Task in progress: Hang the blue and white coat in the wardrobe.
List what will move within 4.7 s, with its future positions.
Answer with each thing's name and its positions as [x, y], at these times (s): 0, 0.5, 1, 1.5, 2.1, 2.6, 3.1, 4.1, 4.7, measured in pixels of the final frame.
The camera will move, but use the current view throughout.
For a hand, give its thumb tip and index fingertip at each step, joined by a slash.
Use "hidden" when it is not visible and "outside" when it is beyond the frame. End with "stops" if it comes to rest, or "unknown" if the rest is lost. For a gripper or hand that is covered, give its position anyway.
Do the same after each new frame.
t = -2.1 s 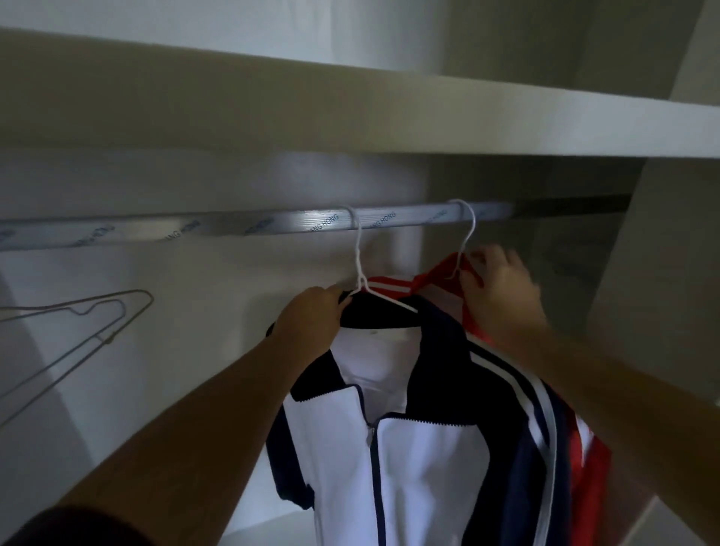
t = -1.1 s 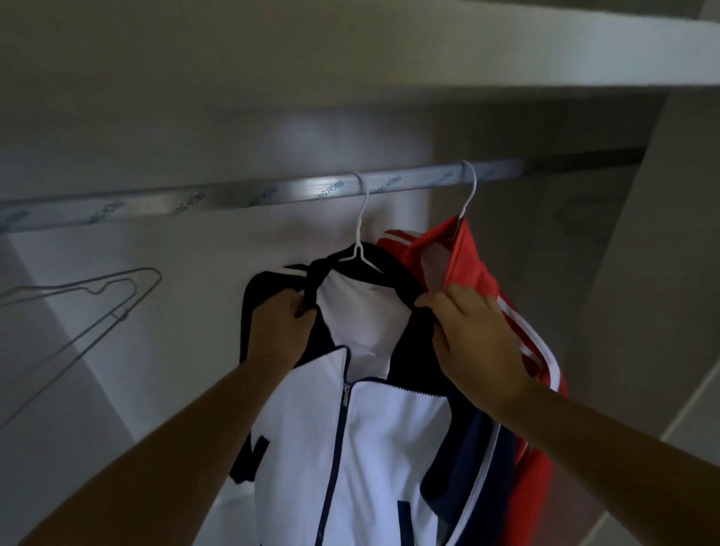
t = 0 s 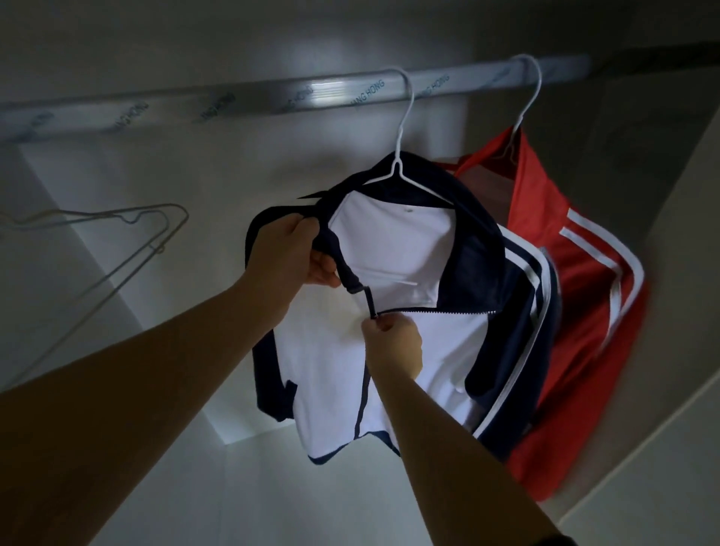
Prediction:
navy and white zip jacket: [394, 310] [401, 324] [418, 307] [396, 310] [390, 312] [407, 311] [418, 320] [440, 294] [468, 358]
left hand: [318, 224]/[331, 233] [320, 235]/[335, 248] [324, 219]/[336, 236] [311, 205]/[321, 222] [306, 191]/[318, 210] [385, 374]/[367, 351] [370, 363]/[357, 372] [370, 192]/[380, 206] [420, 290]/[401, 248]
right hand: [374, 328]/[373, 336] [381, 364]/[380, 364] [377, 326]/[385, 324] [372, 330]/[369, 342] [357, 337]/[356, 349] [383, 355]/[392, 361] [431, 266]/[428, 271] [493, 296]/[518, 319] [548, 345]/[535, 364]

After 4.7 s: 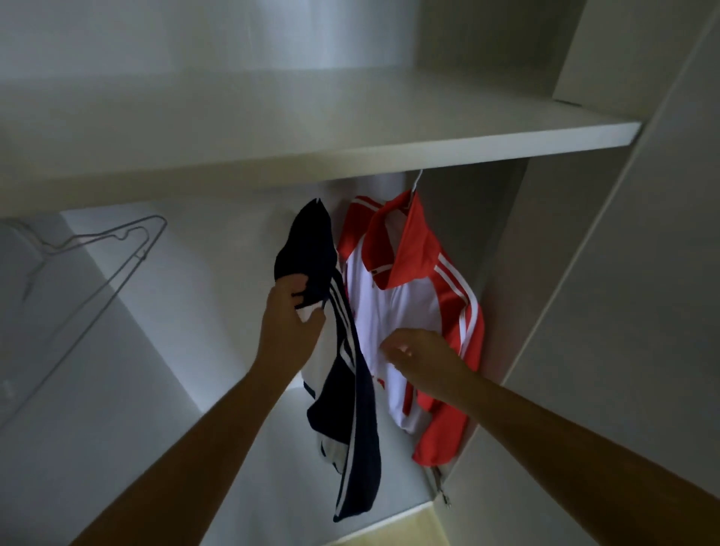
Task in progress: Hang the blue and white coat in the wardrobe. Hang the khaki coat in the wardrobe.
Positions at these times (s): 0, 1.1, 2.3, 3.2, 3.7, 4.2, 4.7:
navy and white zip jacket: [332, 355] outside hidden hidden hidden hidden hidden

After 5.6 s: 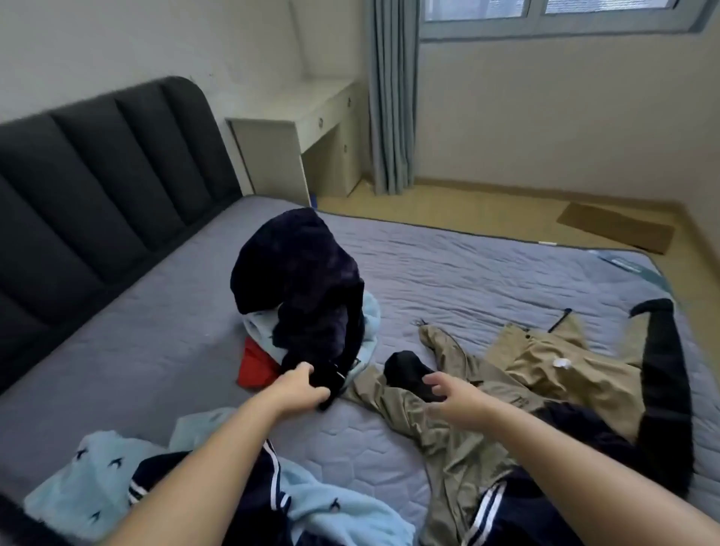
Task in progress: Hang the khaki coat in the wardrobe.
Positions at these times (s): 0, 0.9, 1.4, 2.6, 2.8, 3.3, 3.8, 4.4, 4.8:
dark navy fleece garment: [302, 287] [313, 323] stops
navy garment with white stripes: [557, 478] [548, 496] outside [278, 465] stops
khaki zip coat: [461, 433] [461, 433] [461, 433] [461, 433] [461, 433] [504, 495] [538, 521] [601, 420] [629, 383]
left hand: [326, 385]/[311, 362] outside outside outside outside outside outside outside unknown
right hand: [421, 402]/[420, 372] outside/[516, 545] outside outside outside outside outside outside outside

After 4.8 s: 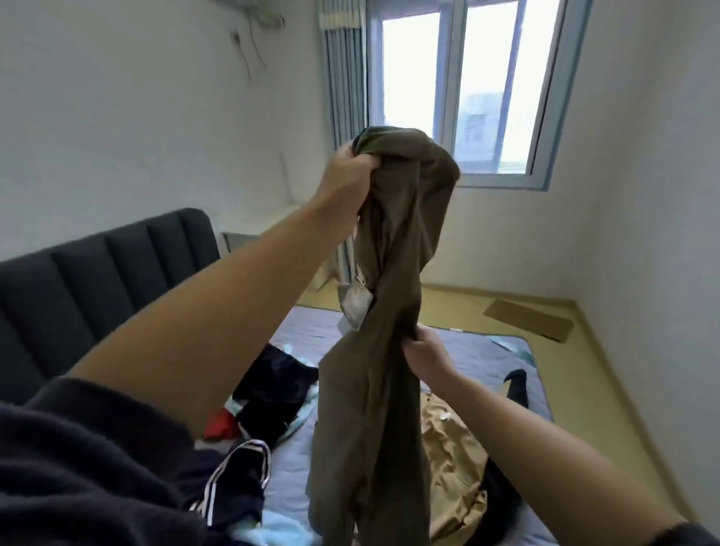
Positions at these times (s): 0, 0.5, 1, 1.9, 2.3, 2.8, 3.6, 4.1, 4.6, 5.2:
khaki zip coat: [377, 371] [406, 343] [433, 324] [539, 388] [494, 487] [454, 508] [368, 459] [319, 461] [333, 495] outside
left hand: [373, 162]/[389, 153] [430, 12]/outside [408, 37]/[392, 16] [502, 371]/[516, 363] [381, 390]/[393, 397] [314, 360]/[323, 365] [366, 248]/[369, 274] [284, 254]/[286, 282] [222, 358]/[233, 370] [214, 448]/[229, 425]
right hand: [399, 339]/[385, 335] [372, 241]/[391, 228] [509, 206]/[499, 218] [582, 184]/[574, 187] [642, 351]/[635, 356] [611, 388]/[589, 375] [384, 460]/[381, 428] [402, 432]/[388, 434] [407, 460]/[427, 448] [559, 484]/[551, 485]

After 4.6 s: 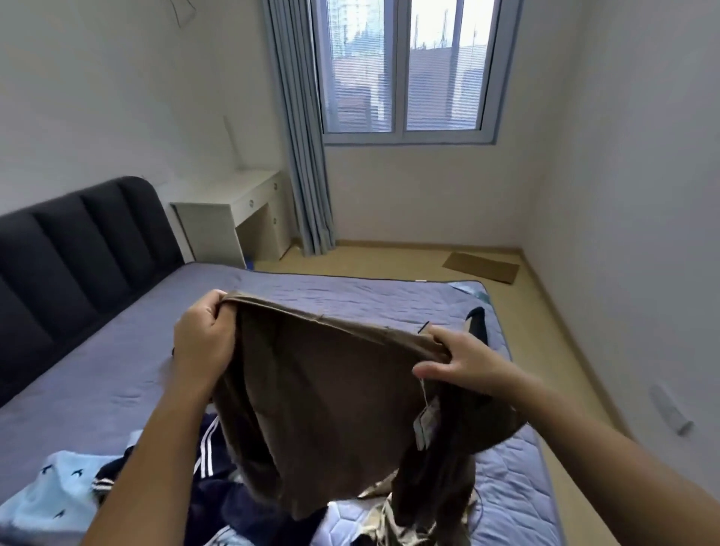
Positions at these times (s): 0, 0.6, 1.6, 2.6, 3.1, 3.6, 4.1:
khaki zip coat: [343, 411] [363, 455] [403, 452] [405, 414] [405, 414] [405, 414] [379, 433]
left hand: [230, 297]/[241, 308] [227, 387]/[237, 367] [358, 358]/[359, 370] [394, 334]/[389, 323] [355, 545]/outside [328, 518]/[330, 521] [343, 498]/[343, 504]
right hand: [409, 365]/[423, 357] [527, 373]/[521, 375] [456, 379]/[443, 385] [429, 334]/[433, 317] [435, 542]/[427, 539] [382, 530]/[392, 538] [417, 523]/[406, 523]

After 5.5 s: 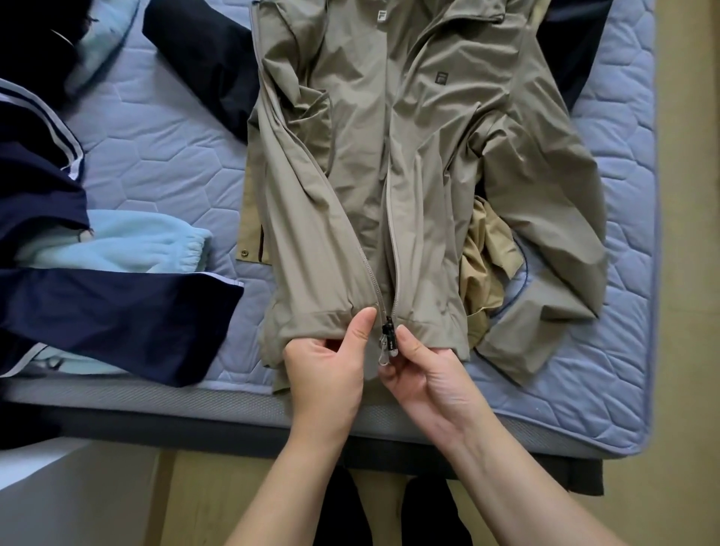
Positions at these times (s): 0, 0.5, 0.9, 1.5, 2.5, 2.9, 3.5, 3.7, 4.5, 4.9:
khaki zip coat: [382, 186] [384, 191] [391, 195] [387, 215] [338, 220] [345, 226] [374, 206] [378, 203] [433, 181] [421, 189]
left hand: [372, 307]/[376, 318] [377, 316]/[350, 376] [378, 328]/[346, 375] [369, 337]/[337, 372] [358, 330]/[337, 360] [326, 353]/[308, 348] [339, 318]/[342, 322] [334, 322]/[334, 313] [371, 282]/[358, 286] [405, 261]/[391, 268]
right hand: [390, 330]/[382, 325] [393, 331]/[391, 325] [395, 337]/[399, 332] [373, 367]/[390, 383] [365, 332]/[383, 336] [410, 269]/[431, 286] [412, 266]/[432, 280] [415, 264]/[436, 280] [446, 239]/[466, 253] [442, 242]/[459, 256]

